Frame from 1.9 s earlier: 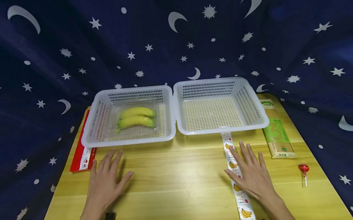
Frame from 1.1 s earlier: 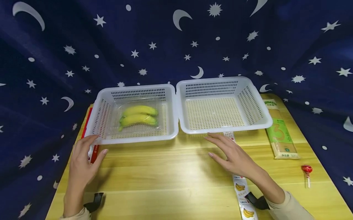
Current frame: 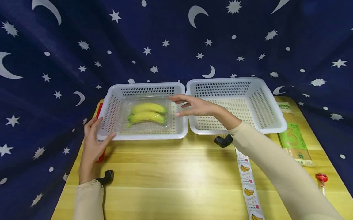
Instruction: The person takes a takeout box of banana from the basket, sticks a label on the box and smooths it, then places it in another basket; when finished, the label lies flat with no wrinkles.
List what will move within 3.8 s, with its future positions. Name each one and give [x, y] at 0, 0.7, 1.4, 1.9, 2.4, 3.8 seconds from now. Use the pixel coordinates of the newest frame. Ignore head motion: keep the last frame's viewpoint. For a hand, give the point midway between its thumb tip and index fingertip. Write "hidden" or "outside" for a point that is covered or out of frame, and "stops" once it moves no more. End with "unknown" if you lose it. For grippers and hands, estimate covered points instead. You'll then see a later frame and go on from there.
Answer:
right hand: [175, 106] [161, 101] [159, 104] [158, 104] [158, 104] [163, 94]

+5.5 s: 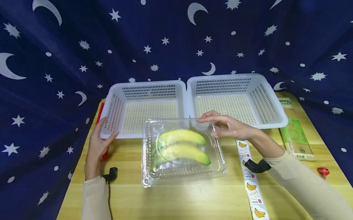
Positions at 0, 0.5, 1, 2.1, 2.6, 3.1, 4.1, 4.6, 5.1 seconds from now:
clear plastic takeout box of bananas: [183, 150] [191, 169] [191, 169] [190, 167] [189, 166] [190, 166] stops
left hand: [112, 125] [113, 124] [113, 124] [113, 124] [113, 124] [115, 126] [176, 147] [183, 151] [183, 151]
right hand: [210, 130] [217, 152] [215, 154] [213, 152] [212, 152] [213, 152] [243, 160] stops

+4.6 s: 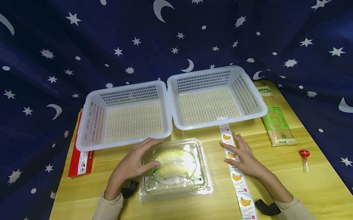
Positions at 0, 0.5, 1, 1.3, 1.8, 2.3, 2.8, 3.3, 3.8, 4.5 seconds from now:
white strip of banana labels: [234, 167] [235, 167] [235, 167] [234, 164] [220, 153] [212, 138] [199, 142] [196, 154] [195, 157] [195, 157]
single banana sticker label: hidden hidden hidden hidden hidden [213, 133] [197, 137] [190, 146] [186, 148] [186, 148]
left hand: [165, 153] [165, 154] [165, 154] [165, 155] [163, 154] [167, 159] [171, 165] [175, 160] [177, 158] [178, 157]
right hand: [228, 153] [229, 152] [230, 152] [231, 151] [221, 143] [207, 129] [190, 133] [181, 146] [177, 149] [177, 149]

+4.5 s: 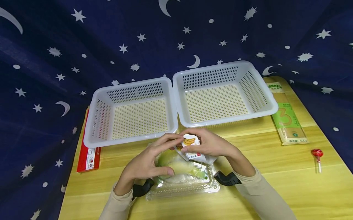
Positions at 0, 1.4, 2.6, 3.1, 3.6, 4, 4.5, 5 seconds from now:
white strip of banana labels: [201, 156] [211, 153] [221, 155] [233, 158] [241, 160] [237, 156] [243, 151] [243, 151]
single banana sticker label: [191, 147] [167, 136] [172, 139] [174, 145] [178, 160] [179, 166] [180, 166] [180, 164]
left hand: [183, 156] [142, 152] [149, 154] [153, 157] [163, 161] [169, 165] [171, 166] [172, 165]
right hand: [182, 147] [198, 141] [215, 136] [242, 140] [243, 152] [238, 147] [234, 155] [196, 184]

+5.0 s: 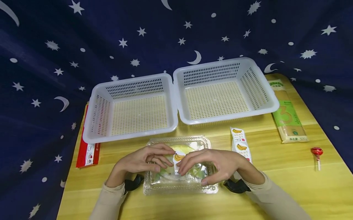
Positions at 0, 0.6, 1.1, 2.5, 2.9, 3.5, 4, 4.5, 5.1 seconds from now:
clear plastic takeout box of bananas: [180, 165] [180, 165] [180, 165] [180, 165] [180, 165] [181, 164] [182, 165] [182, 165] [192, 176]
single banana sticker label: [180, 161] [180, 163] [179, 164] [181, 164] [181, 164] [181, 163] [182, 165] [183, 163] [193, 176]
left hand: [172, 162] [170, 162] [172, 170] [158, 161] [142, 159] [152, 153] [156, 157] [158, 157] [162, 163]
right hand: [196, 182] [194, 188] [195, 187] [208, 172] [246, 129] [279, 99] [272, 99] stops

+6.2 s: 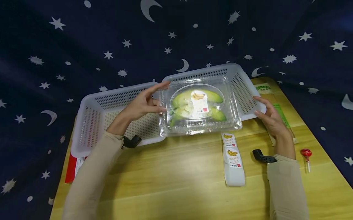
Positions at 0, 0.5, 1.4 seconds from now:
clear plastic takeout box of bananas: [199, 105] [203, 93] [207, 98]
single banana sticker label: [200, 101] [204, 87] [212, 93]
left hand: [170, 96] [181, 83] [193, 87]

